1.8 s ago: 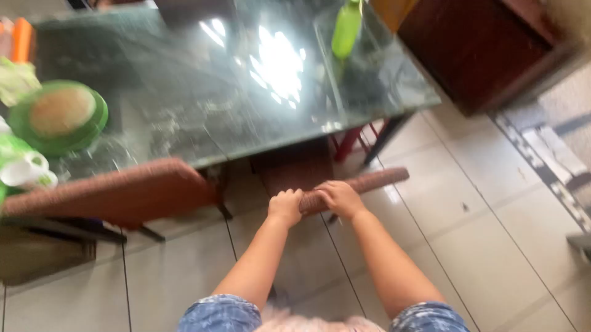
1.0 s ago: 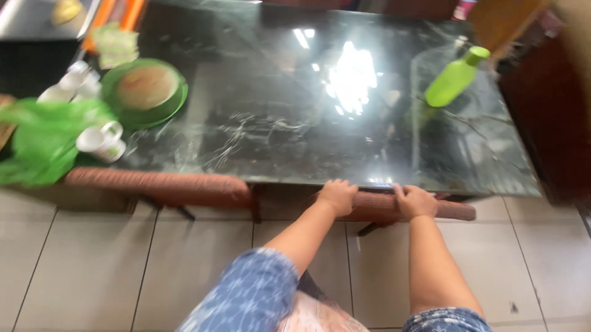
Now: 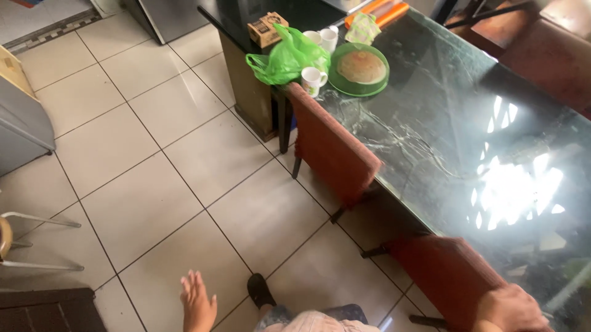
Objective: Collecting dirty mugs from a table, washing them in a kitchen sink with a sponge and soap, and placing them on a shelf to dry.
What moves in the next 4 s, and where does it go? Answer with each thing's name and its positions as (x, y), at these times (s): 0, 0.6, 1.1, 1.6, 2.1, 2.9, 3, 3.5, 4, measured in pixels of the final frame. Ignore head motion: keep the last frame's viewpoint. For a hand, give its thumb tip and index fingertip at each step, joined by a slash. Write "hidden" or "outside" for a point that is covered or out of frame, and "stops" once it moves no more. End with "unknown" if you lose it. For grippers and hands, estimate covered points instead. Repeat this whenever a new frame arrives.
reddish-brown upholstered chair: (457, 284) (446, 280) stops
small white mug with green and yellow print: (312, 80) (312, 80) (312, 80) (312, 80) (308, 81) (306, 79) (306, 74) (304, 58) (303, 64)
plain white mug: (328, 38) (328, 38) (328, 38) (328, 38) (328, 38) (328, 38) (328, 38) (328, 38) (326, 52)
large cream mug with dark pattern: (311, 39) (311, 39) (311, 39) (311, 39) (311, 39) (311, 39) (311, 39) (310, 43) (312, 52)
left hand: (216, 294)/(199, 268) (179, 231)/(172, 207) (208, 154)/(214, 144) (213, 73)/(217, 69) (270, 47)/(280, 40) (302, 48)/(303, 49) (303, 56)/(299, 58) (300, 54)/(304, 55) (311, 59)/(314, 56)
right hand: (510, 291)/(510, 297) (305, 213)/(305, 204) (301, 115)/(300, 112) (313, 93)/(324, 102) (314, 97)/(316, 103) (313, 96)/(315, 101) (312, 93)/(321, 95) (310, 82)/(314, 74) (311, 85)/(315, 82)

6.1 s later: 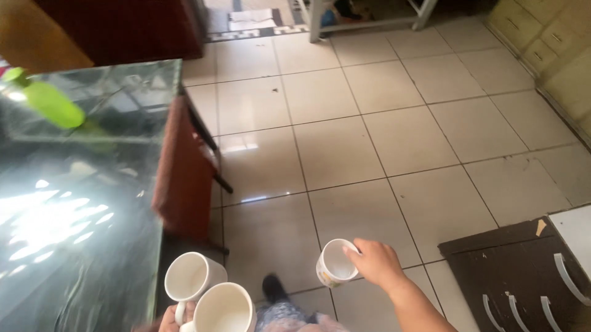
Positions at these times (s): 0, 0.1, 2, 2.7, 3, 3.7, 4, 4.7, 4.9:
small white mug with green and yellow print: (337, 263) (340, 240) outside outside outside outside outside outside outside
plain white mug: (193, 278) (202, 248) hidden hidden outside outside outside outside outside
large cream mug with dark pattern: (224, 311) (228, 279) hidden hidden outside outside outside outside outside
left hand: (194, 291)/(195, 294) (202, 267)/(202, 271) unknown
right hand: (346, 250)/(358, 257) (348, 227)/(360, 237) outside outside outside outside outside outside outside

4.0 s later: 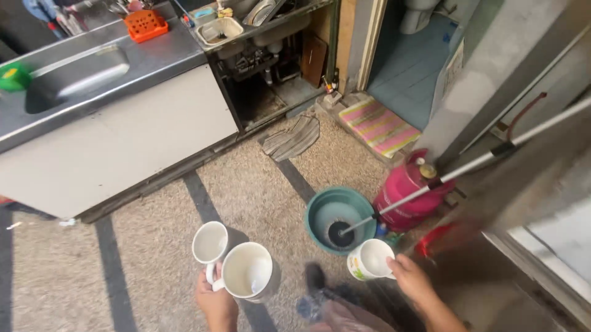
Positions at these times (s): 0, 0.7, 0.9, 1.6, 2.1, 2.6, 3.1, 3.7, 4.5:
small white mug with green and yellow print: (370, 260) (281, 106) (296, 104) (293, 37) (282, 10) outside (248, 15) (244, 6) (244, 6)
plain white mug: (213, 243) (197, 114) (204, 78) (220, 23) (218, 10) (212, 1) (210, 11) (218, 8) outside
large cream mug with dark pattern: (249, 271) (219, 139) (222, 103) (236, 43) (232, 28) (229, 15) (230, 21) (239, 18) (257, 5)
cream faucet lever: hidden hidden (226, 2) (226, 2) (226, 2) (226, 2) (226, 2) (228, 18) outside
left hand: (219, 262)/(218, 261) (200, 129)/(199, 131) (206, 93)/(204, 98) (223, 37)/(223, 41) (220, 23)/(220, 25) (217, 12)/(216, 14) (217, 19)/(216, 21) (225, 17)/(224, 20) outside/(248, 2)
right hand: (386, 257)/(386, 267) (299, 112)/(299, 119) (312, 109)/(315, 117) (305, 44)/(310, 50) (294, 17)/(297, 23) (266, 10)/(269, 16) (254, 26)/(261, 30) (231, 19)/(230, 27) outside

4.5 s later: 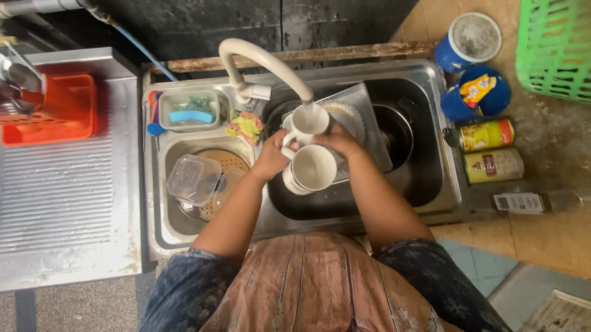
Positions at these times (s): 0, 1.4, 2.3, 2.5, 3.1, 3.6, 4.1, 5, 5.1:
plain white mug: (309, 122) (329, 117) (320, 117) stops
large cream mug with dark pattern: (311, 170) (296, 153) (258, 179) (264, 182) (186, 196) (251, 162) (326, 151) (304, 144) (310, 150)
blue sponge: (191, 115) (191, 115) (191, 115) (191, 115) (188, 99) hidden hidden hidden hidden
left hand: (300, 145)/(296, 144) (286, 141)/(279, 134) (281, 200)/(278, 197) (264, 208)/(253, 195) (190, 225)/(180, 223) (270, 186)/(256, 178) (331, 189)/(329, 184) (297, 133)/(305, 134) (303, 139)/(308, 138)
right hand: (316, 136)/(310, 115) (314, 122)/(340, 106) (265, 102)/(266, 84) (276, 86)/(277, 79) (198, 104)/(205, 98) (281, 179)/(280, 180) (330, 159)/(315, 146) (322, 158)/(309, 145) (314, 167)/(301, 150)

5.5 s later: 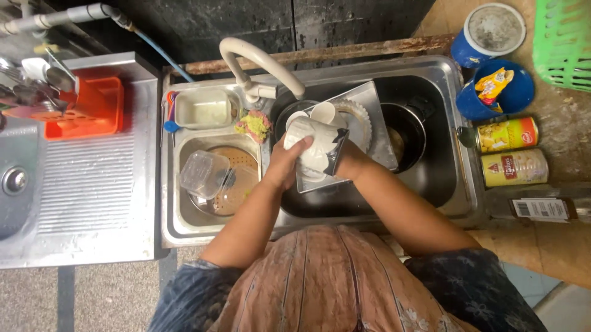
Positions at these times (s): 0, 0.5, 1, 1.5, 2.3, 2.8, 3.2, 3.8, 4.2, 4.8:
large cream mug with dark pattern: (315, 145) (299, 141) (316, 150) (317, 156) (319, 165) (323, 165) (328, 149) (318, 154) (313, 139) (308, 171)
blue sponge: hidden (322, 153) (336, 150) (337, 162) (337, 164) (350, 159) (339, 146) (332, 167) (328, 177) (329, 152)
left hand: (308, 139)/(309, 128) (292, 130)/(298, 128) (313, 158)/(298, 124) (329, 181)/(305, 137) (320, 180)/(304, 143) (304, 135)/(310, 149) (327, 143)/(331, 151) (279, 127)/(290, 135) (278, 124)/(281, 144) (293, 142)/(283, 164)
right hand: (306, 149)/(299, 134) (328, 165)/(328, 140) (347, 141)/(341, 137) (342, 152)/(339, 154) (340, 148)/(337, 151) (353, 158)/(353, 153) (345, 146)/(351, 126) (351, 143)/(323, 136) (331, 153)/(316, 155) (325, 168)/(327, 162)

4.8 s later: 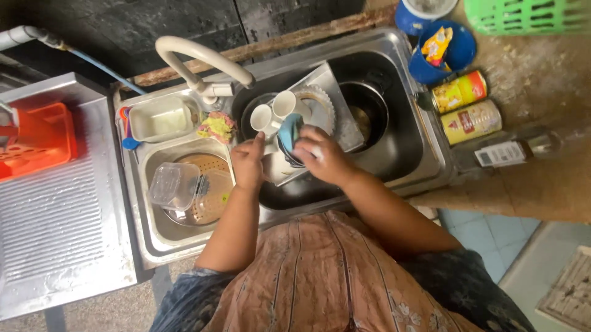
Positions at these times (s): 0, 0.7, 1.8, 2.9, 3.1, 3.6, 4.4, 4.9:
plain white mug: (288, 105) (288, 105) (288, 105) (287, 101) (287, 101) (298, 97) (289, 152) (295, 148)
large cream mug with dark pattern: (282, 161) (282, 142) (341, 163) (392, 153) (385, 156) (380, 156) stops
blue sponge: (290, 135) hidden hidden hidden hidden hidden (324, 135) (325, 136)
left hand: (261, 136)/(255, 159) (298, 155)/(298, 162) (335, 188)/(340, 164) (304, 115)/(285, 103) (295, 112)/(289, 110) (293, 98)/(289, 98) (289, 122)/(305, 133) (276, 135)/(286, 136)
right hand: (296, 155)/(297, 148) (304, 135)/(298, 134) (348, 146)/(343, 143) (374, 159)/(384, 153) (369, 160)/(377, 158) (365, 167)/(374, 154) (311, 142)/(309, 135) (308, 145)/(306, 136)

